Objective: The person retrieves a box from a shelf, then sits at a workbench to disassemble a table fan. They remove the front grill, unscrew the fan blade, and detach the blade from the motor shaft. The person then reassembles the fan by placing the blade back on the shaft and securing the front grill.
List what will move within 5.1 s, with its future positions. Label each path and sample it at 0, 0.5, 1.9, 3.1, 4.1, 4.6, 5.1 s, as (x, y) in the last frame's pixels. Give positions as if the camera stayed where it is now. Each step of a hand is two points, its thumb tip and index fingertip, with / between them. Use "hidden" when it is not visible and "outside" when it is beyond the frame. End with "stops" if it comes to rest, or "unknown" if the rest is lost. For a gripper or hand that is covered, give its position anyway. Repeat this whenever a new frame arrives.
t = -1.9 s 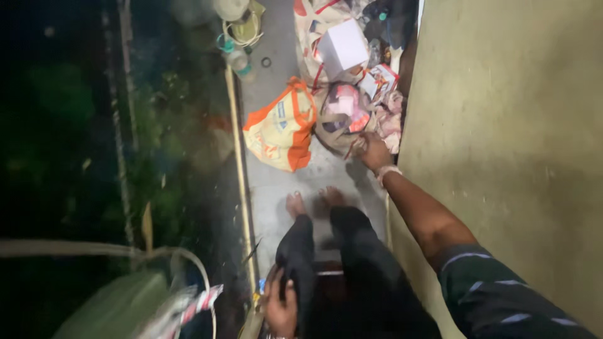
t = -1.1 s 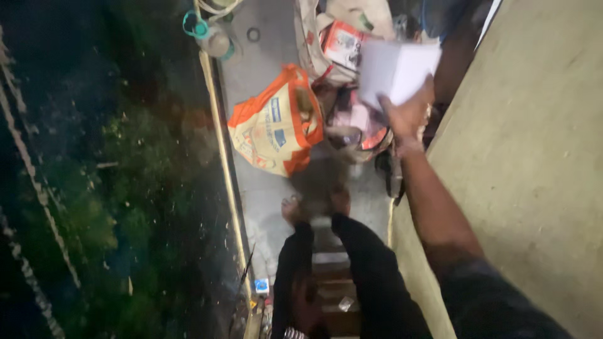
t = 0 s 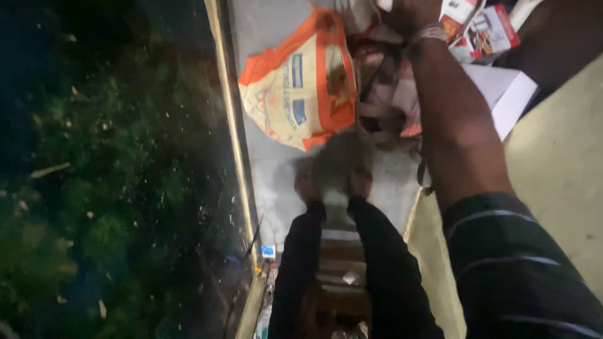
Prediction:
orange and white product box: (433, 50) (451, 164) outside outside outside outside outside
left hand: (338, 310)/(326, 289) (337, 304)/(321, 284) outside outside outside outside outside

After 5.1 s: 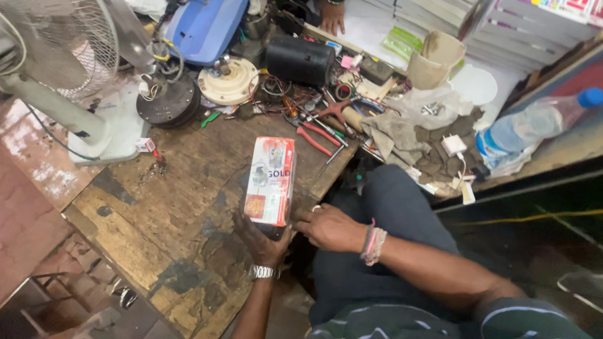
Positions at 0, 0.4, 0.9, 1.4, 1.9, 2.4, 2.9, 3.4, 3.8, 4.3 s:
crumpled beige rag: (394, 137) (394, 137) (394, 137) (402, 133) (446, 136) (429, 150) stops
tan thread spool: (352, 119) (352, 119) (352, 119) (352, 119) (352, 119) (345, 116) (360, 103) (363, 82) (366, 65) (382, 90)
left hand: (290, 226)/(244, 212) (290, 222)/(247, 207) (283, 220)/(240, 206) (275, 218)/(234, 207) (279, 217)/(240, 206) (282, 223)/(243, 211) (283, 227)/(242, 216) (284, 231)/(243, 220) (284, 230)/(242, 219) (276, 223)/(227, 216)
right hand: (311, 238)/(297, 227) (343, 206)/(329, 196) (342, 213)/(333, 207) (362, 141)/(352, 128) (415, 143)/(416, 143) (346, 129)/(350, 113) (366, 113)/(364, 93) (382, 96)/(379, 85) (369, 91)/(365, 88) (347, 124)/(350, 105)

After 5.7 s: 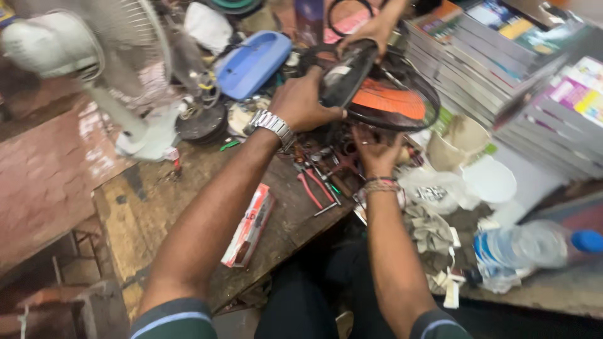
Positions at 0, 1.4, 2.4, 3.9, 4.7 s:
orange and white product box: (249, 226) (249, 226) (249, 226) (254, 284) (395, 95)
black fan with orange blades: (377, 92) (358, 84) (196, 197) (202, 206) (199, 213)
left hand: (342, 116)/(319, 79) (214, 202)/(214, 103) (98, 333)/(73, 277) (81, 326)/(77, 262) (131, 274)/(98, 251)
right hand: (405, 131)/(382, 121) (430, 137)/(401, 93) (289, 188)/(280, 185) (300, 305)/(285, 263) (400, 101)/(436, 76)

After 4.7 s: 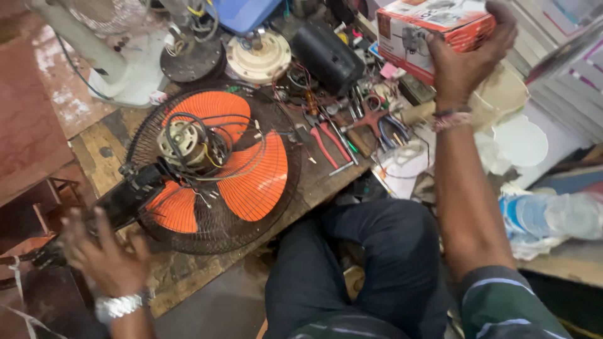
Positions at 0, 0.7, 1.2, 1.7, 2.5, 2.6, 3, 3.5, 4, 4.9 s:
orange and white product box: (435, 36) (397, 60) stops
small round metal swing motor: hidden hidden hidden hidden (303, 134) (302, 135) (315, 141) (309, 151) (286, 147) (208, 104)
black power cord with plug: (212, 146) (212, 146) (212, 146) (212, 146) (212, 146) (212, 146) (212, 146) (214, 148) (222, 161) (103, 115)
right hand: (438, 44)/(492, 14) (357, 116)/(392, 93) (336, 127)/(346, 104) (312, 149)/(311, 120) (305, 138)/(297, 118) (305, 140)/(296, 109) (309, 143)/(306, 135) (317, 136)/(296, 133) (295, 149)/(286, 121) (278, 151)/(274, 140)

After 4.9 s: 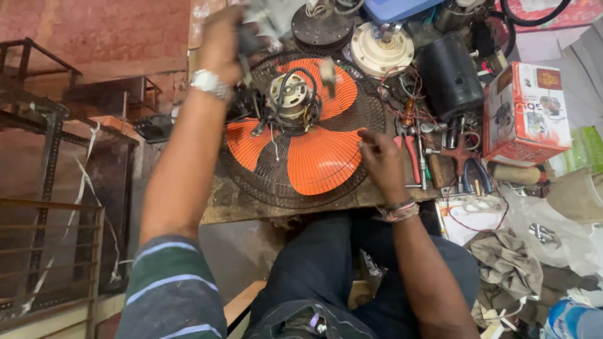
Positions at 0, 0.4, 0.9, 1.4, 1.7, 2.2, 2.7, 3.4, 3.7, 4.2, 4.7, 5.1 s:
black fan with orange blades: (298, 127) (295, 127) (298, 126) (298, 126) (298, 126) (298, 126) (298, 126) (309, 128) (322, 132) stops
small round metal swing motor: (328, 73) (231, 71) (335, 139) (335, 139) (335, 139) (335, 139) (335, 139) (352, 134) (359, 139) (354, 135) (352, 143) (352, 143)
black power cord with plug: (250, 42) (195, 59) (341, 149) (337, 166) (302, 158) (129, 120) (97, 124) (204, 170) (204, 170) (207, 129) (217, 142) (217, 142)
left hand: (239, 7)/(246, 11) (161, 52)/(178, 50) (315, 224)/(330, 204) (341, 223)/(337, 199) (301, 155)/(303, 143) (103, 119)/(106, 127) (72, 106)/(53, 100) (249, 147)/(237, 111) (259, 148)/(250, 112) (217, 123)/(216, 98) (295, 152)/(288, 146) (283, 176)/(283, 169)
right hand: (359, 145)/(361, 133) (351, 150)/(354, 137) (362, 153)/(347, 136) (345, 163)/(338, 152) (334, 189)/(331, 166) (354, 193)/(348, 181) (381, 172)/(375, 156) (402, 142)/(398, 134) (405, 148)/(400, 141) (400, 150)/(399, 141) (387, 159)/(391, 141) (384, 170)/(389, 151)

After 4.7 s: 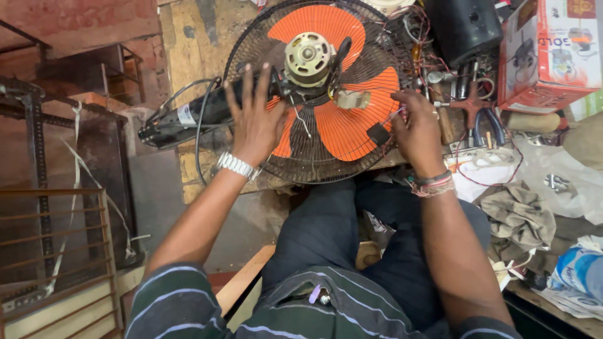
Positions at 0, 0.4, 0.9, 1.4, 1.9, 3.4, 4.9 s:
black fan with orange blades: (316, 89) (315, 89) (313, 88) (312, 88) (309, 89) (311, 92) (295, 147)
small round metal swing motor: (351, 99) (351, 99) (351, 99) (342, 109) (348, 107) (337, 122) (337, 122)
small black capacitor: (379, 134) (382, 144) (373, 134) (370, 141) (373, 124) (356, 98) (356, 98)
left hand: (289, 115)/(282, 109) (279, 142)/(278, 135) (290, 150)/(284, 127) (282, 100)/(260, 56) (271, 105)/(259, 61) (270, 121)/(262, 87) (231, 88)/(253, 87)
right hand: (390, 115)/(394, 94) (387, 127)/(392, 106) (402, 107)/(396, 87) (397, 106)/(397, 98) (414, 96)/(414, 94) (405, 123)/(410, 122) (381, 129)/(387, 118)

